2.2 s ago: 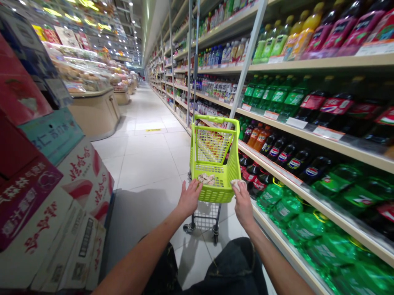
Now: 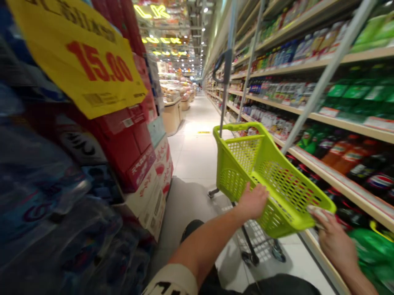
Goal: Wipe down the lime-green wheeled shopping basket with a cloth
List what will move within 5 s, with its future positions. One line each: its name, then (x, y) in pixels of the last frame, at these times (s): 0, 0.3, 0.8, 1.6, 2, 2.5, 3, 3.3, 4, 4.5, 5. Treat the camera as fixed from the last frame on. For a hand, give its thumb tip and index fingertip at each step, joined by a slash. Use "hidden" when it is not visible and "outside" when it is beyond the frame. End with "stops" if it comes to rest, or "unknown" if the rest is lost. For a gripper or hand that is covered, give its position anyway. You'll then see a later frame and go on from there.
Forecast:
lime-green wheeled shopping basket: (263, 179) (258, 174) (256, 177) (263, 176) (265, 178) (269, 179) (271, 175) (266, 177) (262, 180) (260, 179) (257, 178)
small white cloth: hidden (316, 217) (321, 211) (276, 183) (278, 182) (271, 181) (271, 172) (249, 155) (242, 163) (241, 162) (245, 164)
left hand: (263, 205)/(270, 196) (252, 195)/(262, 186) (243, 185)/(253, 173) (245, 183)/(252, 171) (240, 179)/(247, 167) (244, 183)/(251, 168) (270, 178)/(268, 160) (245, 159)/(250, 154) (245, 169)/(251, 168) stops

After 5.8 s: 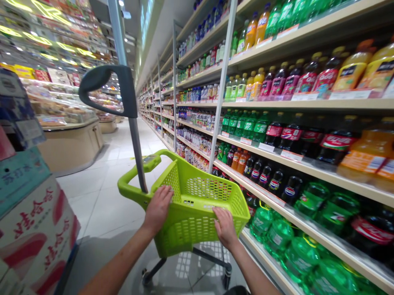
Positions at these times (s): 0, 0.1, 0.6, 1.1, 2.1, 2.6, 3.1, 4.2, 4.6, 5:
small white cloth: (165, 189) (164, 189) (177, 200) (176, 199) (226, 216) (218, 210) (223, 210) (228, 213) (218, 209) (238, 212)
left hand: (170, 202)/(177, 195) (166, 200)/(173, 192) (177, 203)/(181, 198) (175, 201)/(179, 195) (180, 209)/(184, 202) (183, 210)/(189, 204) (184, 211)/(190, 203) (185, 214)/(189, 203) (187, 215)/(190, 202) (188, 215)/(191, 203)
right hand: (217, 221)/(212, 209) (217, 221)/(212, 210) (217, 221)/(212, 210) (218, 220)/(213, 209) (230, 222)/(224, 212) (222, 214)/(215, 202) (234, 211)/(231, 205) (234, 219)/(226, 209) (218, 218)/(212, 208) (238, 217)/(233, 208)

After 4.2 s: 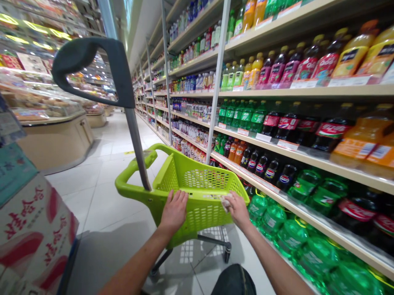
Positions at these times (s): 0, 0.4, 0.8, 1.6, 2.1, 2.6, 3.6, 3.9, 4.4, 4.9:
small white cloth: (227, 202) (217, 199) (236, 201) (228, 198) (249, 199) (245, 199) (215, 198) (216, 196) (205, 202) (210, 198)
left hand: (184, 205)/(189, 195) (187, 206)/(190, 194) (188, 206)/(190, 194) (189, 208)/(192, 195) (188, 209)/(192, 194) (190, 210)/(192, 195) (192, 213)/(194, 196) (194, 211)/(196, 193) (205, 203)/(207, 206) (183, 206)/(187, 194)
right hand: (232, 208)/(224, 199) (217, 207)/(211, 198) (236, 205)/(231, 197) (229, 198)/(226, 191) (247, 202)/(240, 195) (243, 203)/(236, 195) (218, 200)/(215, 192) (220, 197)/(215, 190) (207, 207)/(208, 191) (221, 204)/(212, 192)

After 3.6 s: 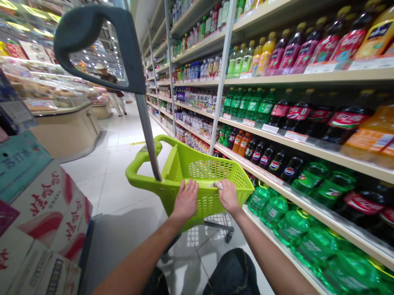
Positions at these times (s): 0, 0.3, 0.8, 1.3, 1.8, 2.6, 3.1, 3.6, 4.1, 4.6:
small white cloth: (219, 186) (220, 184) (209, 189) (214, 187) (226, 190) (214, 186) (159, 154) (157, 163) (168, 202) (176, 210)
left hand: (197, 199)/(198, 183) (198, 197)/(200, 181) (209, 190)/(211, 193) (187, 193)/(191, 181) (193, 200)/(197, 184) (144, 187)/(140, 170) (143, 190)/(145, 173) (143, 194)/(146, 173) (144, 193)/(146, 173) (147, 195)/(148, 175)
right hand: (222, 189)/(219, 181) (223, 185)/(219, 179) (212, 193)/(212, 179) (225, 192)/(216, 181) (234, 196)/(227, 185) (218, 191)/(213, 180) (163, 162)/(150, 153) (154, 176)/(142, 174) (164, 215)/(155, 213) (171, 219)/(163, 214)

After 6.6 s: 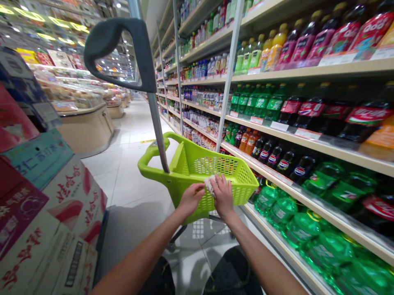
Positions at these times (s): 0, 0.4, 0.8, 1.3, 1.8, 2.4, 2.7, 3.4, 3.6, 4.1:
small white cloth: (211, 184) (218, 195) (227, 197) (239, 188) (252, 185) (236, 203) (234, 189) (213, 194) (204, 191) (186, 201)
left hand: (203, 190)/(206, 187) (196, 193)/(200, 180) (205, 198)/(209, 184) (208, 198)/(211, 185) (208, 199)/(210, 186) (207, 200)/(211, 187) (207, 201)/(211, 188) (186, 210)/(192, 196) (180, 212)/(186, 197) (164, 213)/(170, 196)
right hand: (214, 193)/(208, 182) (223, 202)/(215, 193) (231, 204)/(224, 193) (243, 200)/(237, 187) (256, 198)/(252, 185) (245, 208)/(237, 196) (239, 200)/(234, 187) (218, 204)/(210, 192) (211, 200)/(202, 189) (194, 201)/(183, 195)

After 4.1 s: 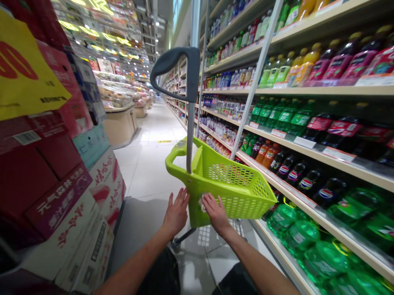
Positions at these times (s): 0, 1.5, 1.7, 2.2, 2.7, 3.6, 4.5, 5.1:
small white cloth: (204, 202) (186, 143) (185, 138) (220, 182) (234, 189) (260, 196) (248, 195) (194, 201)
left hand: (183, 210)/(189, 194) (174, 181)/(173, 164) (174, 181)/(174, 165) (189, 187)/(194, 172) (199, 193)/(204, 178) (215, 199)/(220, 187) (215, 202)/(221, 190) (176, 184)/(179, 167)
right hand: (211, 204)/(201, 196) (193, 154)/(182, 147) (192, 148)/(182, 140) (225, 191)/(216, 179) (236, 197)/(229, 184) (258, 204)/(253, 193) (250, 204)/(244, 191) (202, 202)/(193, 195)

